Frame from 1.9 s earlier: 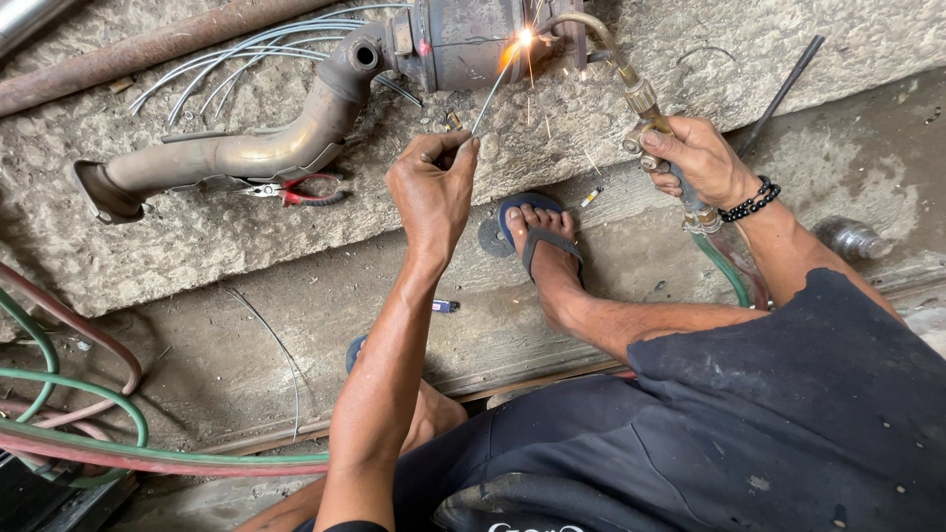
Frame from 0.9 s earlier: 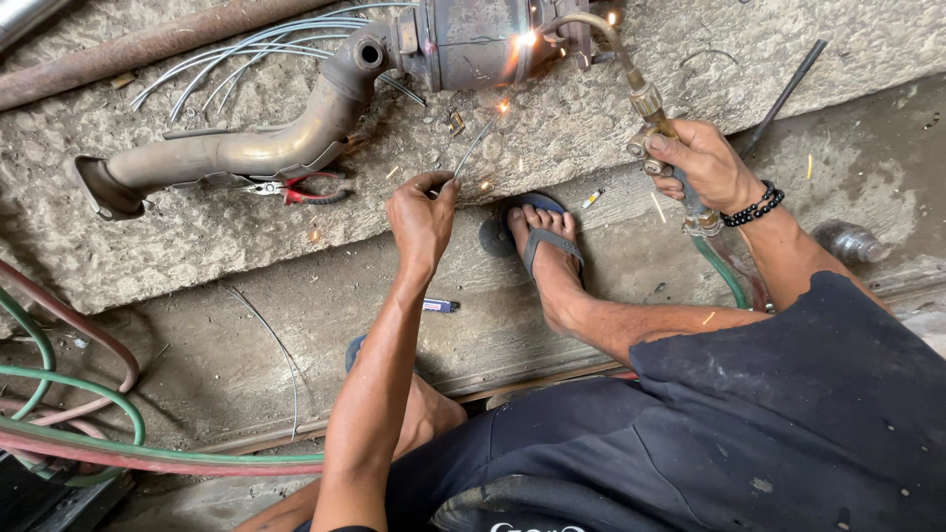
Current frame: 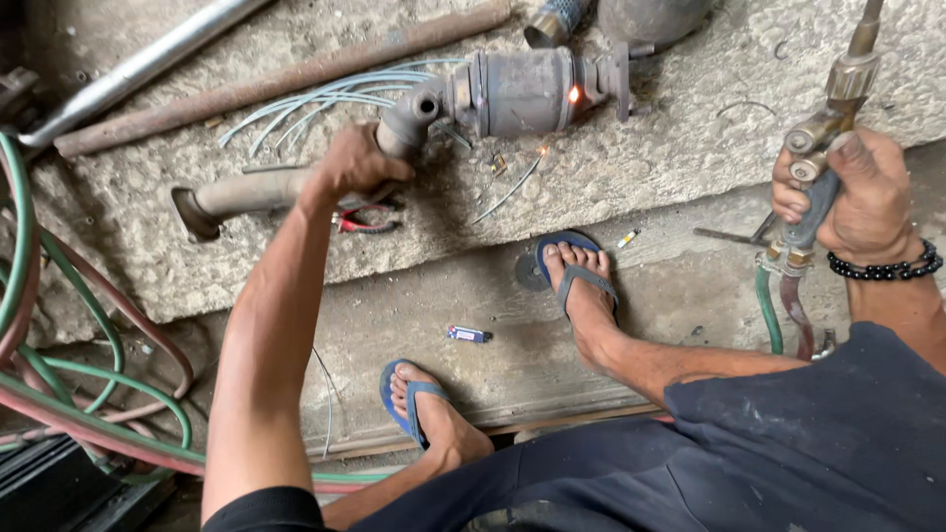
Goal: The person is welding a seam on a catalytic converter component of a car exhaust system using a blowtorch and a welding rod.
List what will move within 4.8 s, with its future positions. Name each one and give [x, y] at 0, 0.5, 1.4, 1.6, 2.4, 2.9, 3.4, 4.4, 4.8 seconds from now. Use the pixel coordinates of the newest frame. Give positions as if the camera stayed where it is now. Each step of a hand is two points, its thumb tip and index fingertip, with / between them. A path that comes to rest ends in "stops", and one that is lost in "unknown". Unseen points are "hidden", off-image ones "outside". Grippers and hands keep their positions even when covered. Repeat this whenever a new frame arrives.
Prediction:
brass gas welding torch: [828, 133] [854, 130] [807, 148] [796, 146] [788, 140] [817, 103] [814, 75] [663, 132] [681, 175]
exhaust pipe with catalytic converter: [405, 124] [409, 118] [405, 150] [406, 155] [392, 133] stops
thin curved welding rod: hidden hidden hidden hidden hidden hidden hidden [293, 212] [320, 273]
left hand: [418, 194]/[402, 166] [401, 139]/[377, 114] [326, 168]/[324, 114] [332, 163]/[318, 140] [300, 143]/[290, 88] [271, 160]/[272, 76] [303, 186]/[296, 180] [328, 298]/[314, 312] [319, 270]/[312, 265]
right hand: [547, 271]/[552, 266] [542, 258]/[554, 259] [554, 256]/[557, 243] [555, 258]/[556, 244] [750, 206]/[755, 158] [799, 124]/[795, 115] [788, 62]/[807, 99] [640, 173]/[646, 178] [658, 217]/[666, 221]

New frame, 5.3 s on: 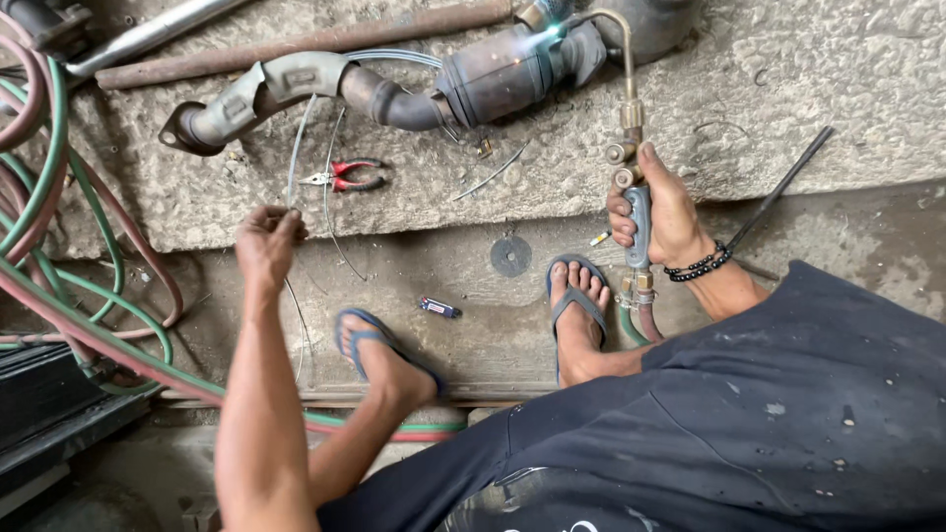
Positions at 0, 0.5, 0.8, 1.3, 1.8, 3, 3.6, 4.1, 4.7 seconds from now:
brass gas welding torch: [631, 154] [614, 164] [612, 160] stops
long welding rod: [296, 154] [402, 122] [472, 111] [463, 90] [475, 85] [482, 72] stops
left hand: [297, 220]/[297, 219] [343, 199]/[345, 181] [416, 181]/[419, 167] [401, 160]/[409, 155] [414, 147]/[422, 144] [413, 122]/[420, 118] stops
right hand: [648, 149]/[623, 191] [616, 165]/[605, 203] [615, 159]/[603, 198] [612, 159]/[600, 197] [614, 155]/[603, 194] [616, 158]/[608, 195] stops

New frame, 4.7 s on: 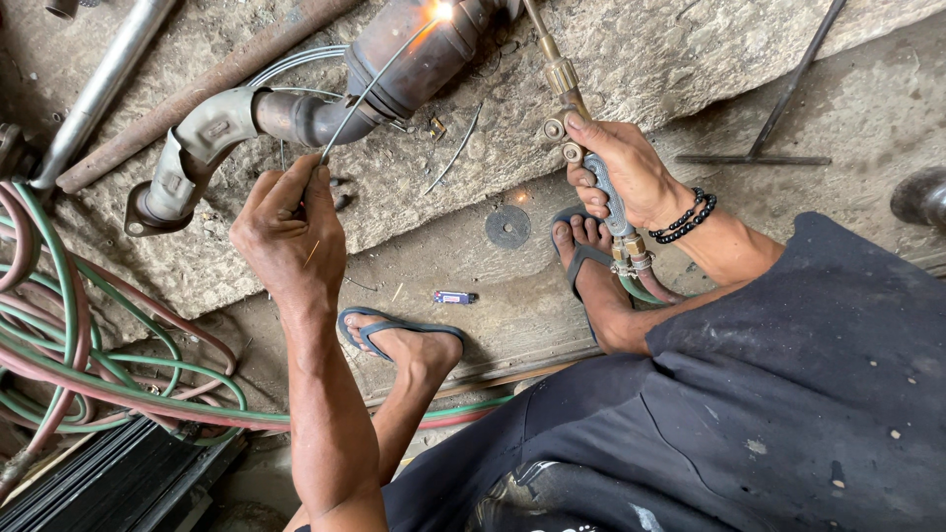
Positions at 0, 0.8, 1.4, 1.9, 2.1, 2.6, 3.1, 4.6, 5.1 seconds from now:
long welding rod: [370, 86] [371, 87] [370, 88] [371, 89] [371, 88] [372, 89] [371, 91] [366, 97] [363, 104]

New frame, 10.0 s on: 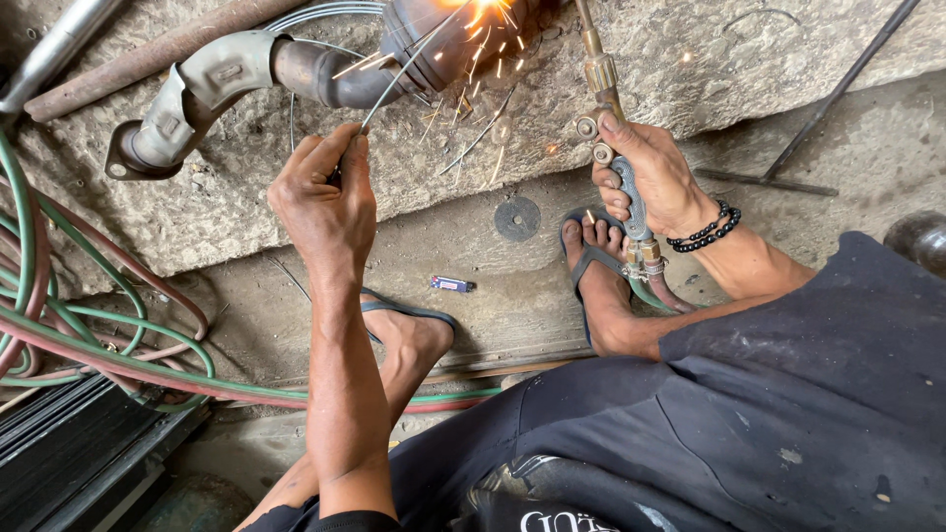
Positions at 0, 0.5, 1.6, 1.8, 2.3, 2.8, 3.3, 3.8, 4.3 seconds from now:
long welding rod: [409, 62] [409, 60] [405, 63] [405, 64] [396, 68] [394, 79] stops
left hand: [354, 145]/[363, 136] [352, 146]/[363, 139] [350, 148]/[358, 141] [352, 149]/[361, 141] [343, 152]/[352, 142] [350, 164]/[357, 152] stops

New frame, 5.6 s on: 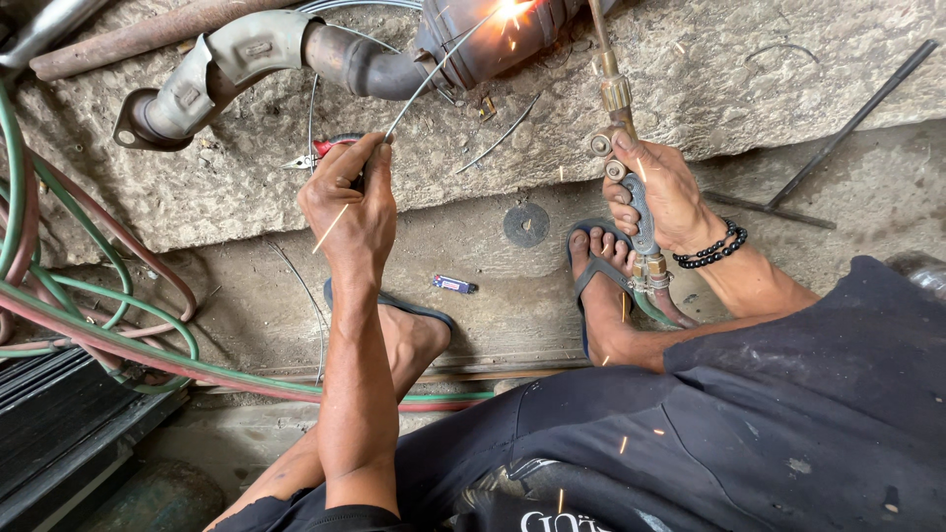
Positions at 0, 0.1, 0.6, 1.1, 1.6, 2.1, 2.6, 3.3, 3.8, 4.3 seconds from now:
brass gas welding torch: [622, 130] [622, 130] [619, 131] [619, 130] [616, 131] [615, 131] [614, 133] [646, 148] [568, 223] hidden
long welding rod: [436, 68] [435, 69] [431, 72] [431, 70] [429, 74] [429, 74] [429, 77] [366, 122] [408, 187] [430, 221]
left hand: [381, 153]/[388, 140] [381, 151]/[388, 140] [378, 152]/[387, 142] [380, 153]/[387, 142] [378, 157]/[386, 147] [373, 155]/[383, 144] [376, 156]/[385, 145] [324, 214]/[328, 202] [433, 350]/[430, 338] [396, 250]/[400, 251]
right hand: [618, 139]/[615, 182] [618, 138]/[615, 181] [615, 138]/[612, 182] [615, 139]/[612, 182] [612, 139]/[610, 183] [613, 141]/[610, 184] [611, 142]/[609, 185] [645, 178]/[637, 194] [526, 351]/[537, 341] unknown

